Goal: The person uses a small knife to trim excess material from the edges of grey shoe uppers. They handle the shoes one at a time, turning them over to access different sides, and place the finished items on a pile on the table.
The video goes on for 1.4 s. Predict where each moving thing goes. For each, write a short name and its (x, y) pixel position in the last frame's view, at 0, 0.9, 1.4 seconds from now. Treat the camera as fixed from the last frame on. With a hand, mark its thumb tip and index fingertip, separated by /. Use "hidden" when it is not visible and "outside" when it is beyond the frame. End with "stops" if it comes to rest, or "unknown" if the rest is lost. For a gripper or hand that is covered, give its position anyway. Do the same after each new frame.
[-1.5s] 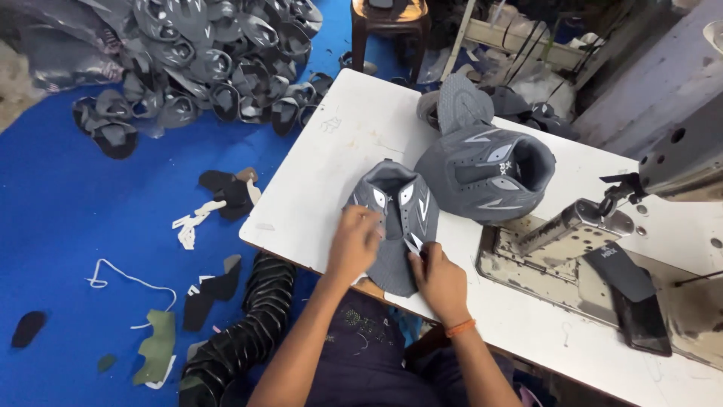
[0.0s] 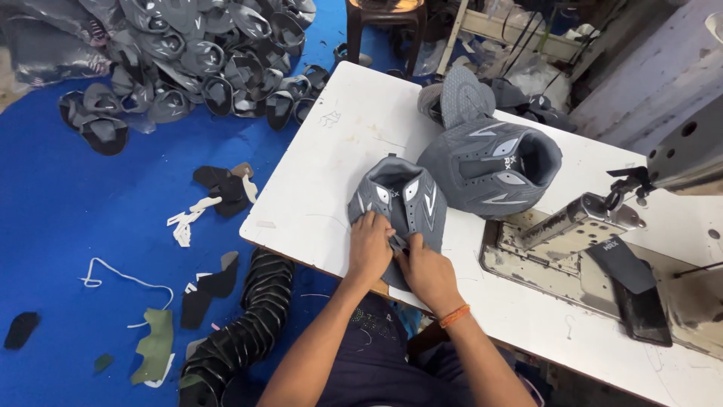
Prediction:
grey shoe upper: (398, 222) (410, 228) (404, 239)
small metal trimming snips: (399, 245) (416, 267) (415, 230)
left hand: (390, 231)/(386, 231) (411, 217)/(407, 219) (405, 229)/(402, 231)
right hand: (398, 254)/(415, 244) (410, 278)/(426, 271) (418, 240)/(429, 234)

